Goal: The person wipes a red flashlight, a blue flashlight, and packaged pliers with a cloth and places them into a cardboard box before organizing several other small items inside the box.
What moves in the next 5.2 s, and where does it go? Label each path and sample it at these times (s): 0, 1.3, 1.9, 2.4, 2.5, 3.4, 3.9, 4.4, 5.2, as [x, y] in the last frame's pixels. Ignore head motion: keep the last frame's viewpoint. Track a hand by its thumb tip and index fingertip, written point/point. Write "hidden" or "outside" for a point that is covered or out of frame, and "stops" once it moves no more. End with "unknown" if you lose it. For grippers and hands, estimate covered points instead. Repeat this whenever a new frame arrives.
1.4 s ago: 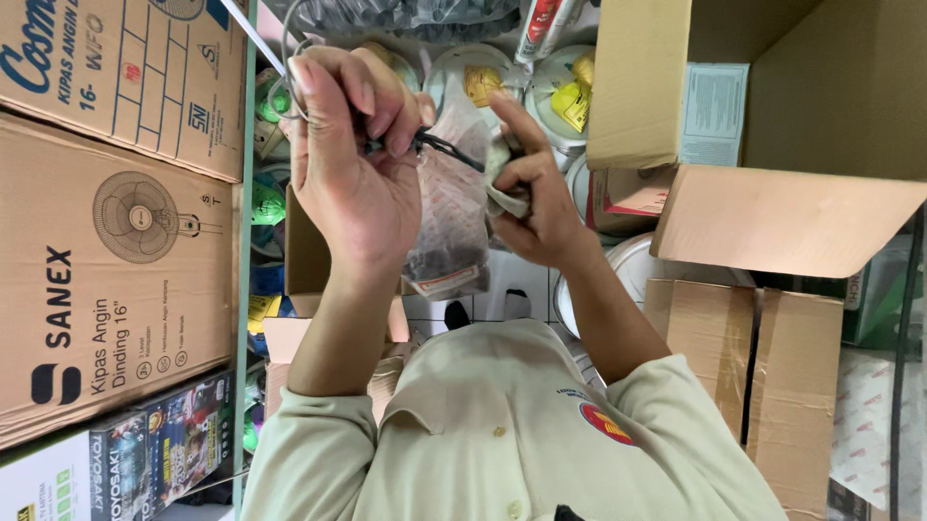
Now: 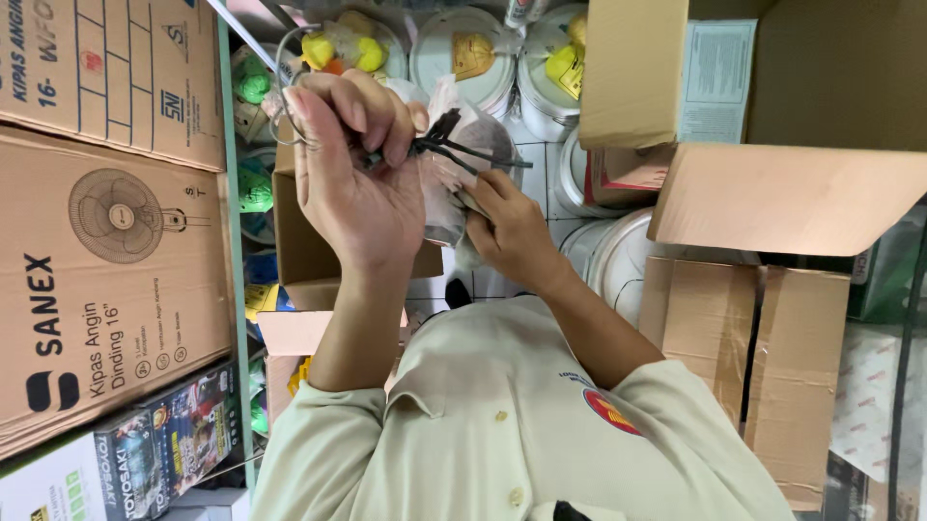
bunch of plastic bags with black cable ties: [461, 171] [444, 174] [430, 240] [412, 250] [401, 251] outside outside outside outside
gray-green cloth: [469, 232] [493, 158] [480, 202] [433, 198] [427, 180] outside outside outside outside
left hand: [285, 103]/[353, 136] [184, 112]/[276, 154] [213, 107]/[304, 147] [326, 139]/[380, 159] [356, 140]/[397, 148] outside outside outside outside
right hand: [476, 211]/[466, 189] [500, 154]/[488, 128] [492, 196]/[477, 174] [413, 207]/[400, 111] [412, 195]/[391, 109] outside outside outside outside

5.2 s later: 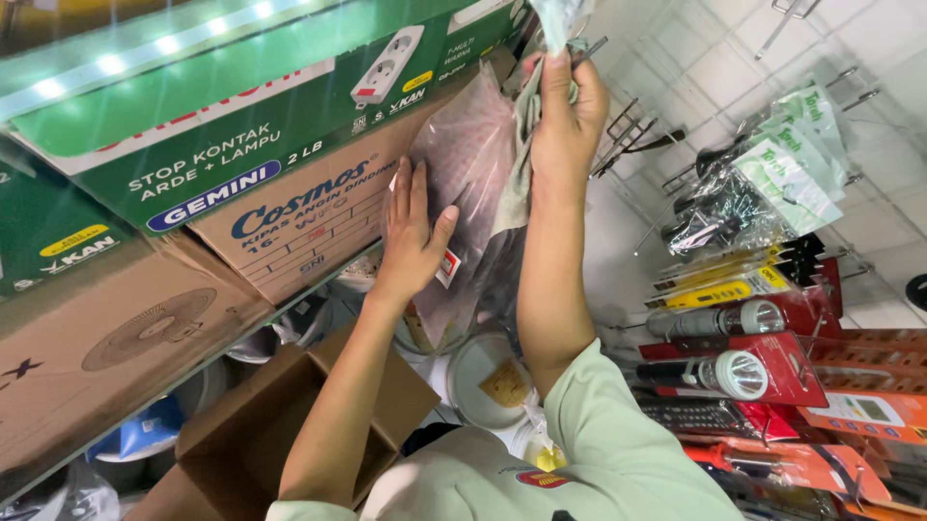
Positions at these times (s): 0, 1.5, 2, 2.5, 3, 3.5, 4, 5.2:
bunch of plastic bags with black cable ties: [466, 210] [435, 200] [472, 161] [473, 212] [417, 272] [417, 272] [417, 272] hidden
gray-green cloth: [521, 159] [497, 135] [492, 277] [500, 341] [474, 403] [394, 510] outside outside
left hand: [454, 212]/[420, 164] [460, 235]/[420, 187] [474, 313]/[456, 261] [474, 368]/[468, 317] [471, 423]/[466, 378] [389, 520]/[391, 472] outside outside
right hand: [563, 58]/[538, 70] [524, 90]/[529, 78] [492, 252]/[547, 218] [490, 288]/[493, 273] [502, 392]/[501, 374] [395, 517]/[407, 486] outside outside

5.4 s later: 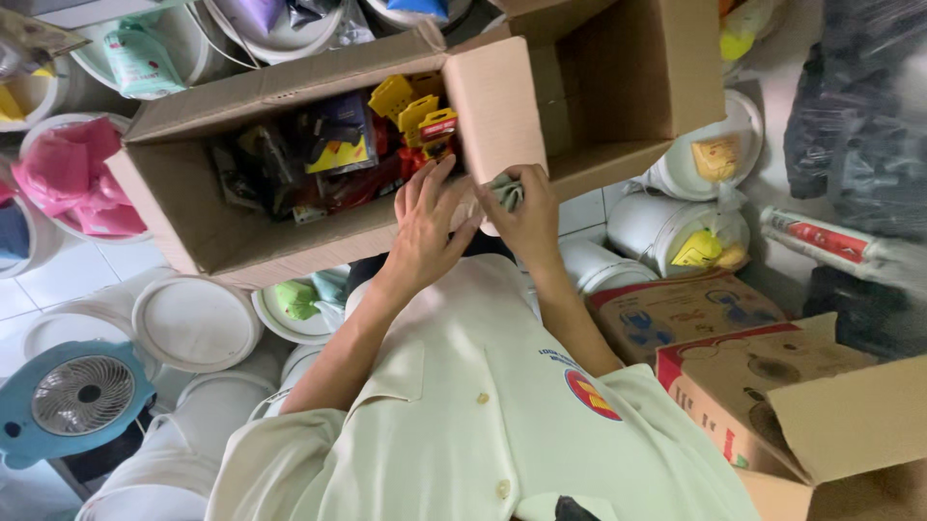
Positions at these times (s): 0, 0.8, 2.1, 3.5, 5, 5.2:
gray-green cloth: [504, 194] [408, 239] [497, 244] [565, 201] [767, 133] [747, 121]
long cardboard box of packaged tools: [319, 159] [350, 136] [447, 98] [518, 42] outside outside
red-handled pliers on yellow card: [437, 135] [438, 117] [590, 78] [685, 38] [870, 6] outside
left hand: [472, 224]/[464, 179] [295, 86]/[278, 75] [384, 2]/[362, 8] outside unknown
right hand: [485, 190]/[506, 178] [415, 193]/[414, 203] [526, 197]/[506, 193] [607, 151]/[584, 144] [832, 84]/[801, 81] [812, 78]/[785, 76]

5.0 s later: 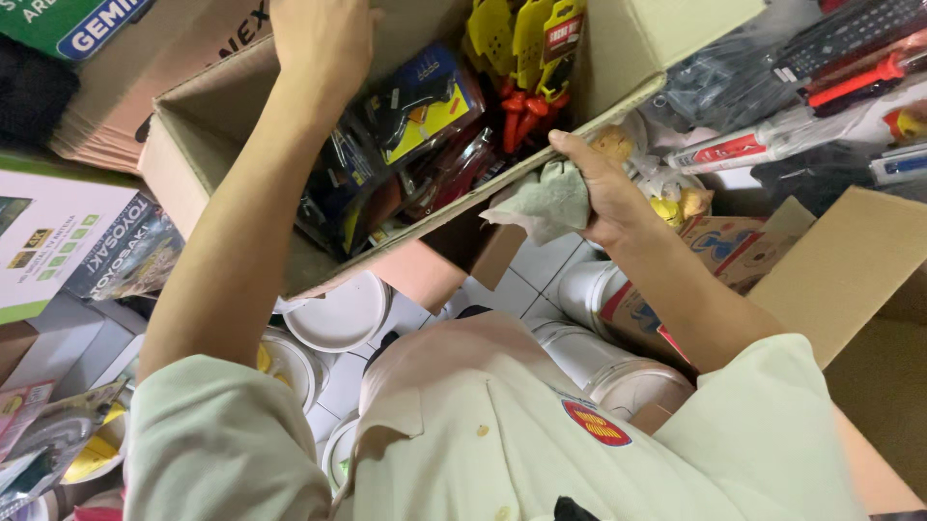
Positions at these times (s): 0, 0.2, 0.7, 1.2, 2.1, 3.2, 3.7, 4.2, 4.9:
gray-green cloth: [542, 203] [524, 198] [539, 193] [454, 112] [484, 122] [508, 185] [499, 119] [501, 105] [558, 115]
long cardboard box of packaged tools: [413, 123] [399, 118] [362, 125] [312, 151] [308, 188] [317, 226] [301, 207] [292, 204] [220, 213]
red-handled pliers on yellow card: [555, 55] [538, 53] [508, 58] hidden hidden [447, 103] [427, 85] [403, 78] [345, 91]
right hand: [559, 139]/[537, 147] [545, 139]/[528, 146] [517, 191]/[530, 180] [473, 145]/[484, 111] [471, 136]/[494, 116] [488, 213]/[517, 173] [471, 112]/[515, 115] [457, 111]/[501, 100] [567, 23]/outside

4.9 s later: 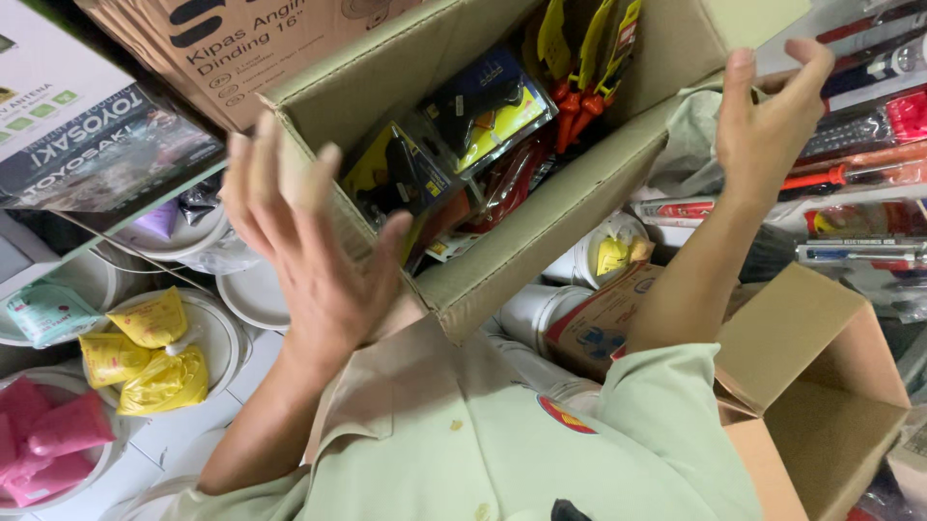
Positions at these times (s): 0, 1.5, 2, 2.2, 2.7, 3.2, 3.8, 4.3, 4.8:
gray-green cloth: [690, 142] hidden hidden hidden [659, 57] [650, 69] [639, 85] [626, 73] [609, 69]
long cardboard box of packaged tools: [478, 152] [444, 145] [440, 134] [428, 124] [447, 94] [507, 116] stops
red-handled pliers on yellow card: [611, 72] [579, 70] [567, 78] [562, 67] [577, 21] [637, 10] [596, 30] [594, 56] [588, 43]
left hand: [403, 204]/[326, 148] [189, 115]/[232, 109] [230, 104]/[252, 107] [208, 85]/[223, 61] [404, 146]/[379, 98] [515, 135]/[536, 71] [471, 112]/[486, 58] [490, 104]/[508, 53] [510, 116]/[567, 39]

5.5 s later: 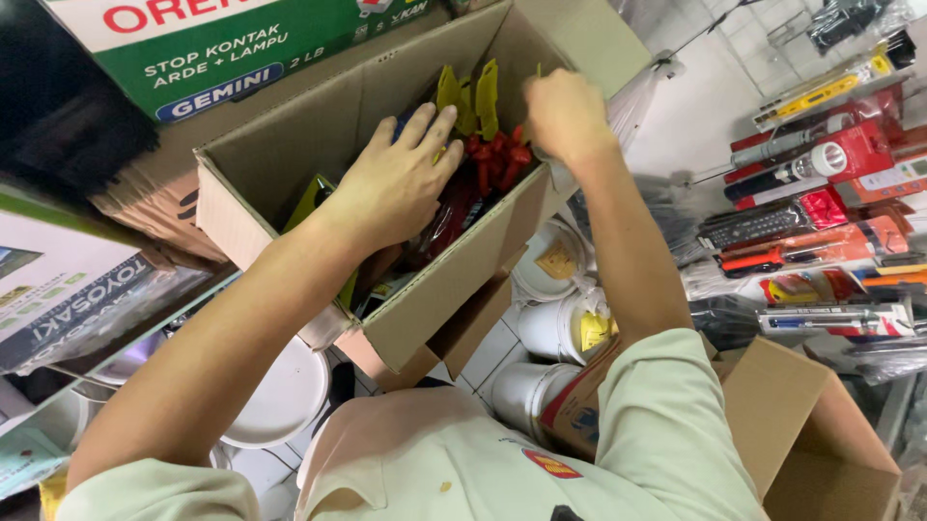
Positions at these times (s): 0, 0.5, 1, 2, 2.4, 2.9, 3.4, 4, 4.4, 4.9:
gray-green cloth: [556, 171] [560, 180] [626, 276] [726, 389] [738, 384] [784, 313] [816, 274] [777, 255] [759, 254] [762, 252]
red-handled pliers on yellow card: [524, 127] [526, 125] [559, 242] [737, 333] [766, 332] [786, 255] [817, 228] [769, 214] [765, 208] [781, 207]
left hand: [427, 199]/[452, 142] [461, 246]/[464, 144] [494, 253]/[517, 227] [713, 366]/[688, 361] [720, 350]/[710, 344] [730, 275]/[727, 265] [772, 250]/[762, 237] [745, 227]/[738, 218] [750, 221]/[745, 218] [776, 214]/[769, 208]
right hand: [534, 121]/[539, 107] [555, 117]/[559, 109] [660, 250]/[658, 262] [724, 361]/[744, 332] [728, 360]/[741, 351] [768, 300]/[798, 278] [811, 257]/[812, 245] [762, 240]/[775, 230] [748, 238]/[760, 230] [765, 228]/[778, 215]

